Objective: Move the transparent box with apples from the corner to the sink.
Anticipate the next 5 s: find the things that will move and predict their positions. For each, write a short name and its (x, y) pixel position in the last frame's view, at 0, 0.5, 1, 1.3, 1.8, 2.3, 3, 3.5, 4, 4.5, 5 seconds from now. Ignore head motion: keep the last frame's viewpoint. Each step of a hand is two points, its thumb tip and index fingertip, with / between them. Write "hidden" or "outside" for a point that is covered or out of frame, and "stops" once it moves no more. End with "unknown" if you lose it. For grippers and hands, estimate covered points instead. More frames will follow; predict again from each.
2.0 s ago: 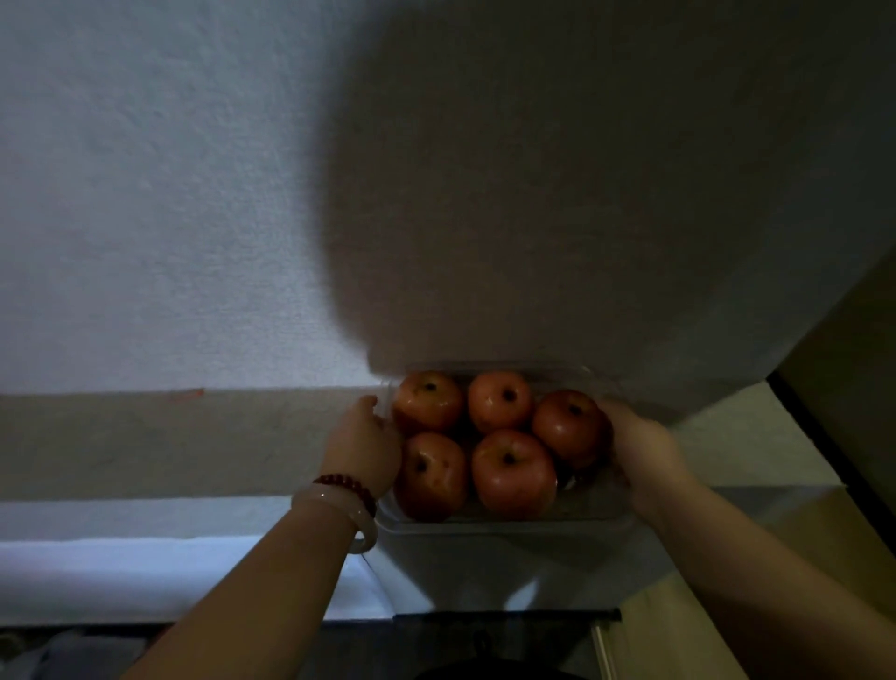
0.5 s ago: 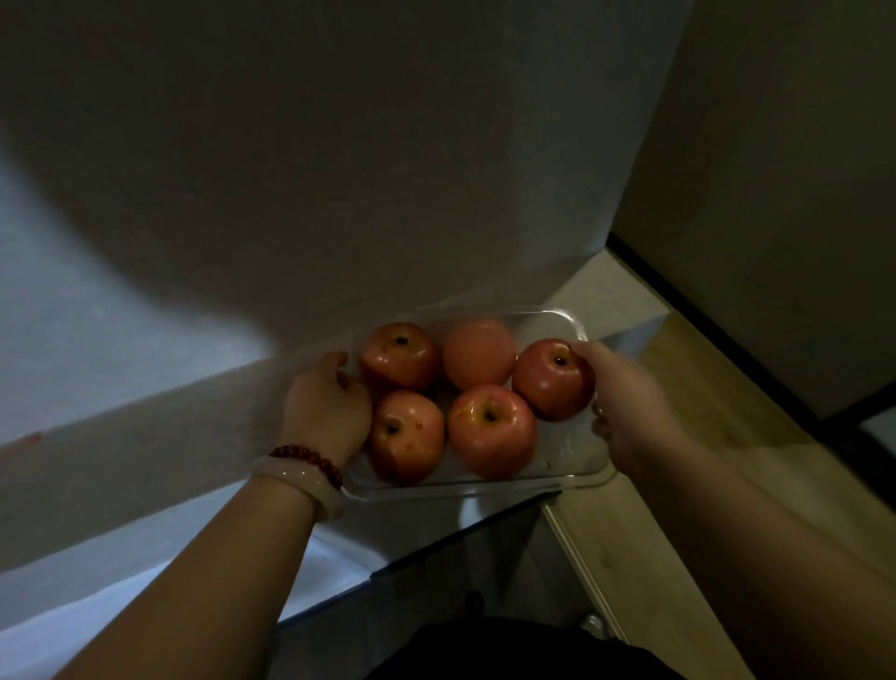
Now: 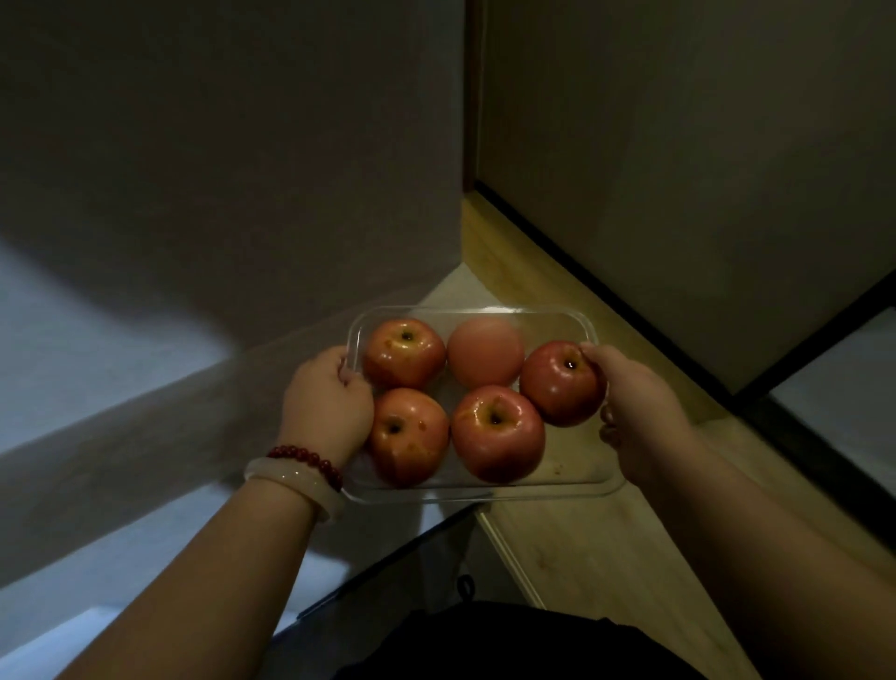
transparent plastic box: (479, 404) (687, 369) (804, 308) (827, 273) outside outside outside outside outside outside outside
red-yellow apple: (405, 353) (617, 314) (744, 258) (775, 229) outside outside outside outside outside outside outside
small red apple: (484, 351) (697, 326) (823, 280) (849, 252) outside outside outside outside outside outside outside
dark red apple: (563, 383) (768, 369) (888, 331) outside outside outside outside outside outside outside outside
spotted red-orange apple: (409, 437) (617, 381) (734, 301) (762, 259) (888, 252) outside outside outside outside outside outside
large red apple: (497, 433) (708, 393) (817, 328) (834, 289) outside outside outside outside outside outside outside
left hand: (350, 369)/(364, 357) (573, 317)/(596, 313) (701, 253)/(706, 244) (737, 220)/(734, 204) (856, 218)/(858, 210) outside outside outside outside outside outside
right hand: (586, 339)/(581, 356) (795, 335)/(776, 354) outside outside outside outside outside outside outside outside outside

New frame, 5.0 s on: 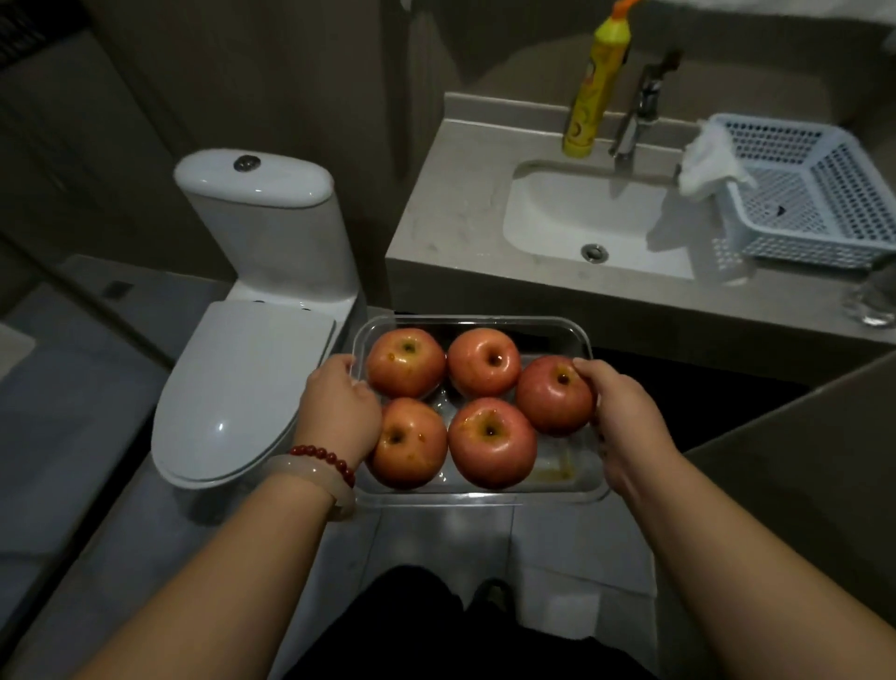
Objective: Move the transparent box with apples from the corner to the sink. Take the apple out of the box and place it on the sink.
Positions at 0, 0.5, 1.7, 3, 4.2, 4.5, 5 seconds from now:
transparent plastic box: (476, 411) (452, 263) (471, 211) stops
red-yellow apple: (406, 363) (396, 217) (432, 171) (442, 133) (477, 111) stops
small red apple: (483, 362) (460, 229) (477, 187) (478, 191) (478, 191) (479, 187) (479, 181)
dark red apple: (554, 394) (509, 237) (513, 185) (530, 126) (517, 106) stops
spotted red-orange apple: (407, 442) (393, 279) (426, 218) (426, 217) (426, 217) (435, 208) (435, 210)
large red apple: (491, 442) (458, 279) (474, 221) stops
left hand: (356, 376)/(353, 351) (356, 223)/(362, 213) (406, 175)/(415, 171) (453, 144)/(441, 108) (475, 121)/(470, 102) (454, 197)/(460, 178) (448, 210)/(444, 194)
right hand: (573, 356)/(564, 369) (523, 215)/(511, 223) (530, 164)/(531, 196) (507, 152)/(539, 102) (514, 132)/(530, 98) (473, 175)/(483, 148) (460, 177)/(483, 153)

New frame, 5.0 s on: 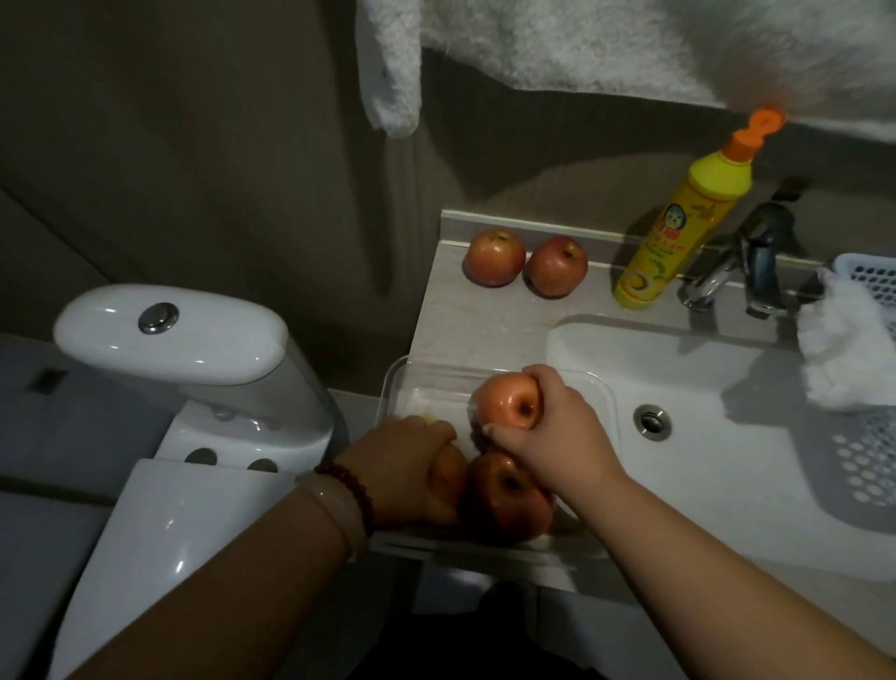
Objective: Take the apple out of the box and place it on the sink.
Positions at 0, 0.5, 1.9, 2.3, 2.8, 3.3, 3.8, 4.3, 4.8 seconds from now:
transparent plastic box: (493, 463) (493, 463) (498, 467) (503, 502) (507, 505) (507, 506) (522, 501) (646, 474) (706, 434)
small red apple: (508, 402) (559, 301) (539, 302) stops
spotted red-orange apple: (441, 477) (482, 302) (474, 295) stops
large red apple: (508, 496) (508, 496) (501, 488) (554, 397) (506, 346) stops
left hand: (466, 510)/(457, 459) (504, 317)/(489, 268) (411, 414)/(410, 369) (396, 437)/(411, 385) (420, 440)/(416, 380) (400, 433)/(411, 383) (415, 438)/(431, 386) (546, 417)/(564, 360) (613, 392)/(620, 352)
right hand: (482, 430)/(517, 369) (537, 319)/(571, 270) (476, 538)/(499, 435) (508, 435)/(568, 357) (476, 371)/(519, 311) (503, 362)/(548, 316) (636, 490)/(646, 470) (759, 460)/(761, 437) (822, 412)/(816, 390)

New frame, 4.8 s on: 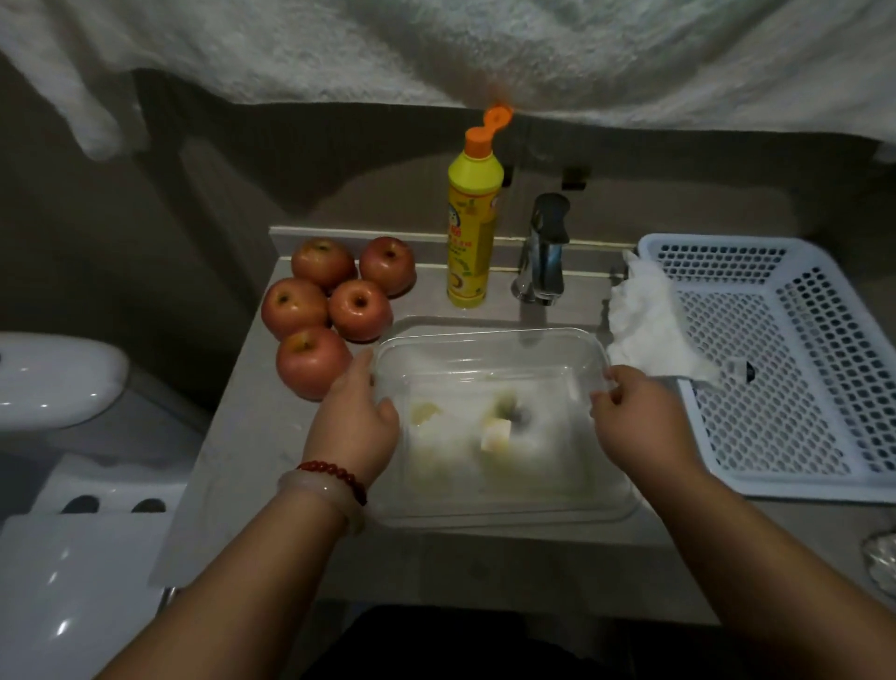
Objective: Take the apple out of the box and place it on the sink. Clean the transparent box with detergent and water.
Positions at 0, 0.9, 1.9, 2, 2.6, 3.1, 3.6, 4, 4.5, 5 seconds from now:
transparent plastic box: (497, 425) (501, 401) (491, 420) (495, 422) (494, 432) (494, 431) (487, 427) (483, 426) (469, 412) (489, 404)
yellow detergent bottle: (472, 224) (472, 224) (675, 185) (618, 291) (624, 381) (629, 377) (565, 373) (523, 179) (454, 225) (455, 225)
left hand: (390, 394)/(397, 353) (389, 363)/(403, 355) (374, 388)/(385, 391) (378, 388)/(386, 388) (379, 393)/(386, 381) (377, 387)/(387, 370) (370, 379)/(377, 367) (373, 382)/(384, 391) (369, 381)/(377, 383) (378, 378)/(391, 373)
right hand: (597, 390)/(602, 369) (531, 240)/(559, 180) (659, 69)/(672, 61) (541, 255)/(570, 192) (521, 406)/(500, 355) (520, 403)/(499, 355) (488, 393)/(493, 301) (495, 127)/(528, 89) (421, 195)/(454, 163) (515, 234)/(535, 179)

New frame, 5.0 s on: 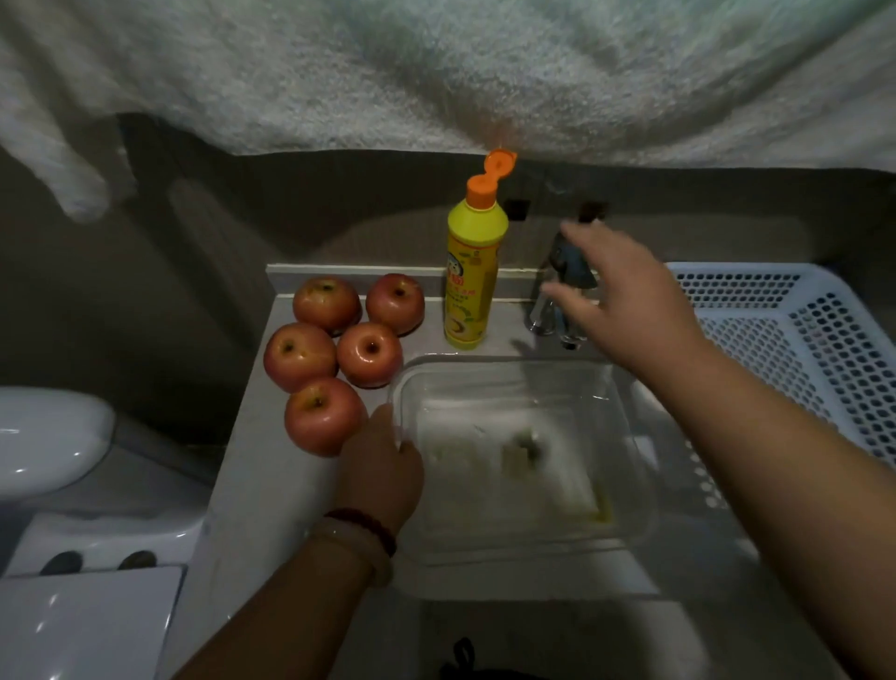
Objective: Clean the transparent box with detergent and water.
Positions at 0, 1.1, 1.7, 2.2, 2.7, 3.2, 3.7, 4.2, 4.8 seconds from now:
transparent plastic box: (521, 460) (561, 440) (563, 439) (541, 444) (544, 470) (545, 471) (538, 470) stops
left hand: (400, 436)/(413, 429) (457, 415)/(456, 404) (461, 416)/(441, 385) (445, 428)/(432, 398) (431, 447)/(427, 431) (437, 449)/(427, 419) (433, 438)/(421, 413) (442, 449)/(427, 419) (441, 450)/(432, 424)
right hand: (548, 283)/(565, 223) (586, 259)/(563, 242) (585, 267)/(567, 251) (564, 392)/(558, 337) (485, 541)/(474, 471) (468, 507)/(460, 448) (495, 464)/(494, 411) (516, 473)/(511, 416) (522, 511)/(509, 457)

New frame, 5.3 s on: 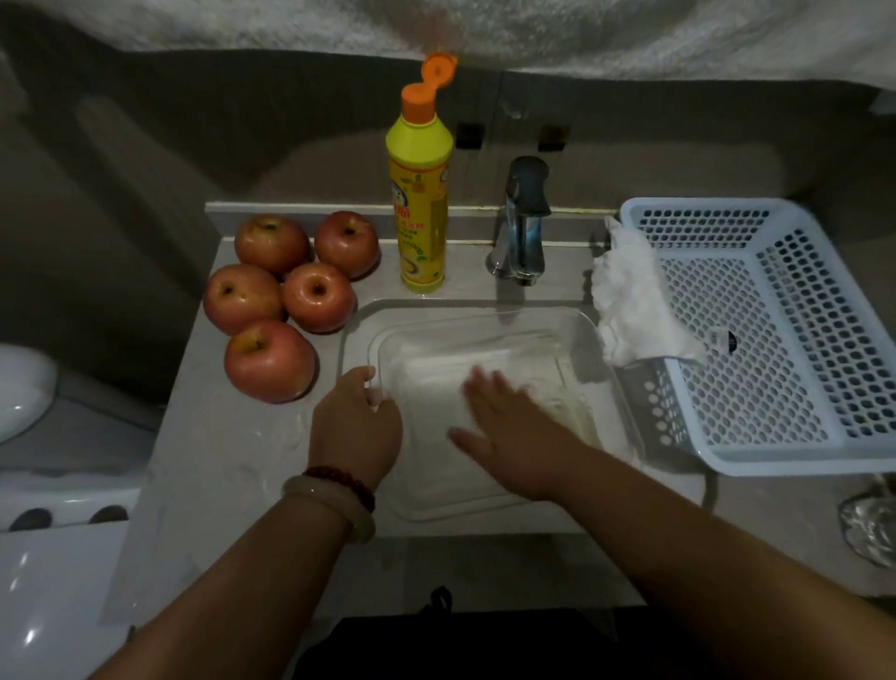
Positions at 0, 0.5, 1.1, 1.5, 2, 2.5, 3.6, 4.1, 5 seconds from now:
transparent plastic box: (483, 418) (486, 395) (466, 397) (450, 405) (453, 411) (485, 436) (467, 408) (474, 397) (499, 378)
left hand: (387, 391)/(374, 364) (371, 380)/(371, 359) (341, 371)/(357, 377) (332, 381)/(345, 390) (337, 392)/(351, 399) (377, 402)/(368, 374) (356, 386)/(374, 387) (355, 384)/(374, 372) (393, 369)/(377, 350)
right hand: (451, 432)/(462, 377) (431, 475)/(429, 411) (500, 489)/(467, 449) (536, 484)/(519, 439) (519, 465)/(528, 432) (422, 403)/(416, 337) (501, 448)/(499, 402) (534, 235)/(543, 163) (547, 219)/(529, 176)

